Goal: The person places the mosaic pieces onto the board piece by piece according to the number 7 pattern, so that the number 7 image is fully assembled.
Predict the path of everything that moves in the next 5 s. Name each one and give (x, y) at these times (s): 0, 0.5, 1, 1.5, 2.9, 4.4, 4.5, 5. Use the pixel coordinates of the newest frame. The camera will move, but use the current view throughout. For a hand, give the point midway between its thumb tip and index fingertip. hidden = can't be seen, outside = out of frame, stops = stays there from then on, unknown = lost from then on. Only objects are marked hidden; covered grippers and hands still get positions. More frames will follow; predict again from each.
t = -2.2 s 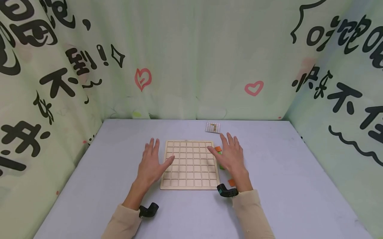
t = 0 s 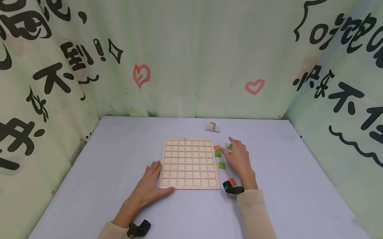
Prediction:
right hand: (230, 142) (236, 144) (236, 148) (235, 151) (234, 153) (235, 152) stops

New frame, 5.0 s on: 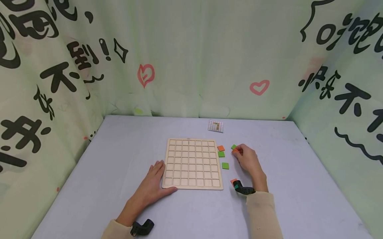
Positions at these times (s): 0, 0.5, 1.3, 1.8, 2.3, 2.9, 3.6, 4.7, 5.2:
orange square mosaic tile: (236, 151) (232, 148) (224, 144) (213, 144) (205, 143) (197, 144) (190, 146) (186, 147) (185, 147)
right hand: (238, 150) (236, 148) (229, 144) (218, 143) (210, 142) (202, 143) (196, 144) (192, 144) (191, 145)

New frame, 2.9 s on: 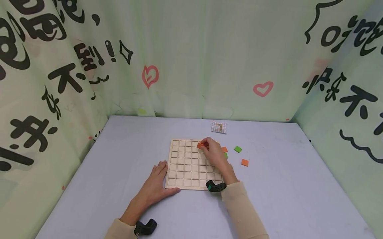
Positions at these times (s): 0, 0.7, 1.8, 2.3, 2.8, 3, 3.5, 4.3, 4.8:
orange square mosaic tile: (200, 145) (193, 147) (190, 148) stops
right hand: (205, 144) (199, 145) (195, 145) (194, 146) (194, 146) (194, 147) (194, 146) (196, 147) (198, 147)

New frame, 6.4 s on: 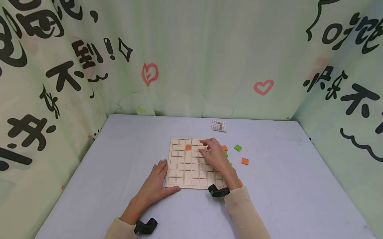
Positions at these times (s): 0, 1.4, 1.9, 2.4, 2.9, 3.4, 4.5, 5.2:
right hand: (205, 145) (221, 144) (226, 143) (228, 145) (229, 150) stops

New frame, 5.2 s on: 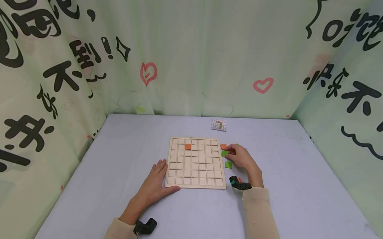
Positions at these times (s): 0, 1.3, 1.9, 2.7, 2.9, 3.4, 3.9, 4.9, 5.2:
green square mosaic tile: (224, 153) (224, 150) (220, 147) (214, 146) (211, 146) (206, 146) (202, 147) (196, 148) (196, 147)
right hand: (229, 152) (230, 148) (226, 146) (220, 145) (217, 145) (213, 145) (209, 145) (203, 146) (202, 145)

